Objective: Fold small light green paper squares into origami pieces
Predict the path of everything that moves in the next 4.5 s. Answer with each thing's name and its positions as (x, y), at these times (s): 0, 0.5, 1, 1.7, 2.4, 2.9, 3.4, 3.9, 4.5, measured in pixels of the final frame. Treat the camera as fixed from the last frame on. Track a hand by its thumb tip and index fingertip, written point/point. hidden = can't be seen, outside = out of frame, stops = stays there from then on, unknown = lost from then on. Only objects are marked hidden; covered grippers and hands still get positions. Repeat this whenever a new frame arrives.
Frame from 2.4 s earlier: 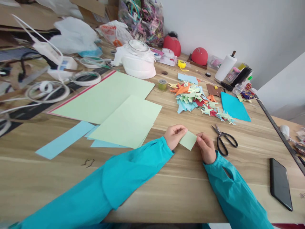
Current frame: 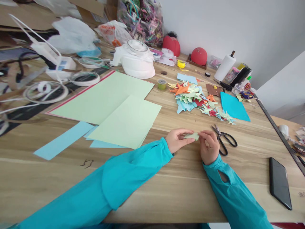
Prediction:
small light green paper piece: (193, 136) (189, 133) (189, 133) (188, 132) (197, 129) (192, 130) (192, 127) (192, 129) (192, 130)
left hand: (196, 140)/(195, 134) (193, 132)/(192, 129) (188, 127)/(192, 129) (187, 127)/(175, 113) (191, 136)/(197, 127) (190, 134)/(192, 131) (194, 138)/(193, 133) stops
right hand: (202, 137)/(197, 134) (196, 141)/(194, 135) (195, 141)/(190, 140) (196, 142)/(189, 138) (200, 139)/(197, 133) (194, 142)/(190, 138) (196, 137)/(196, 139) stops

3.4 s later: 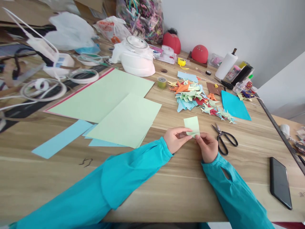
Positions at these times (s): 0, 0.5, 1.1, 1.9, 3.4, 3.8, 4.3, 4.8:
small light green paper piece: (192, 126) (192, 128) (193, 129) (196, 129) (196, 129) (194, 130) (192, 134) (191, 132)
left hand: (194, 137)/(193, 132) (193, 137)/(193, 131) (193, 136)/(192, 130) (194, 134)/(191, 129) (193, 135)/(191, 140) (194, 137)/(191, 140) (195, 138)/(187, 147) (194, 136)/(188, 145)

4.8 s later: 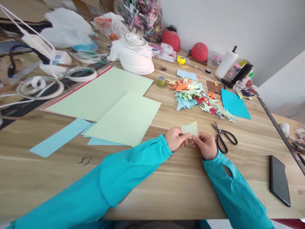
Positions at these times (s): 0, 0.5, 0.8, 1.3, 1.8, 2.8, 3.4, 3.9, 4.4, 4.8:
small light green paper piece: (190, 130) (190, 129) (189, 128) (188, 126) (188, 127) (188, 131) (189, 114) (188, 115) stops
left hand: (193, 134)/(187, 144) (193, 133)/(187, 143) (193, 135)/(188, 144) (196, 132)/(187, 140) (194, 134)/(188, 142) (196, 139)/(189, 143) (194, 118)/(188, 126) (191, 116)/(180, 124) (187, 113)/(179, 123) (186, 111)/(178, 122)
right hand: (192, 136)/(192, 141) (192, 136)/(194, 144) (192, 137)/(194, 144) (192, 135)/(199, 146) (194, 135)/(192, 144) (194, 137)/(193, 147) (193, 119)/(191, 127) (190, 121)/(192, 134) (188, 123)/(193, 137) (189, 123)/(191, 137)

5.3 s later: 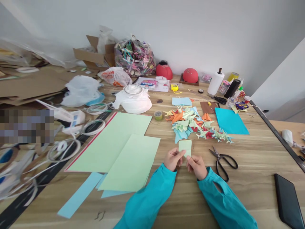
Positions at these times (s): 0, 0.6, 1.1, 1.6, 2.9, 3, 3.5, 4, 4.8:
small light green paper piece: (185, 148) (187, 149) (187, 148) (188, 149) (181, 144) (180, 143) (185, 153) (186, 153) (189, 148)
left hand: (186, 151)/(181, 157) (187, 151)/(183, 161) (185, 149)/(182, 159) (187, 150)/(183, 161) (178, 145)/(183, 149) (173, 144)/(183, 147) (182, 148)/(182, 144) (185, 150)/(182, 146) (190, 155)/(187, 151)
right hand: (187, 156)/(187, 167) (186, 157)/(187, 164) (186, 157)/(190, 169) (186, 157)/(189, 168) (193, 150)/(190, 163) (192, 151)/(190, 162) (188, 160)/(192, 151) (190, 162)/(185, 156) (191, 154)/(193, 155)

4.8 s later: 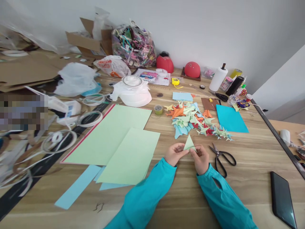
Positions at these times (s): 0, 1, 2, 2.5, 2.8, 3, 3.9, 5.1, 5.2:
left hand: (190, 151)/(186, 147) (190, 151)/(186, 145) (189, 148)/(186, 147) (189, 148)/(186, 147) (190, 148)/(188, 153) (191, 149)/(190, 153) (189, 147)/(190, 149) (192, 152)/(190, 157) (192, 150)/(189, 156)

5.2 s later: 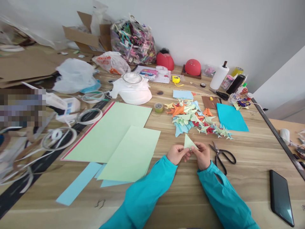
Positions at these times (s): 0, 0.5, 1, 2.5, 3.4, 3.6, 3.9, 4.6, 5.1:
right hand: (191, 147)/(192, 145) (191, 147)/(192, 150) (191, 147)/(192, 149) (191, 147)/(191, 151) (192, 147)/(193, 152) (192, 147)/(192, 152) (194, 146)/(193, 151) (197, 143)/(191, 154) (190, 149)/(190, 152)

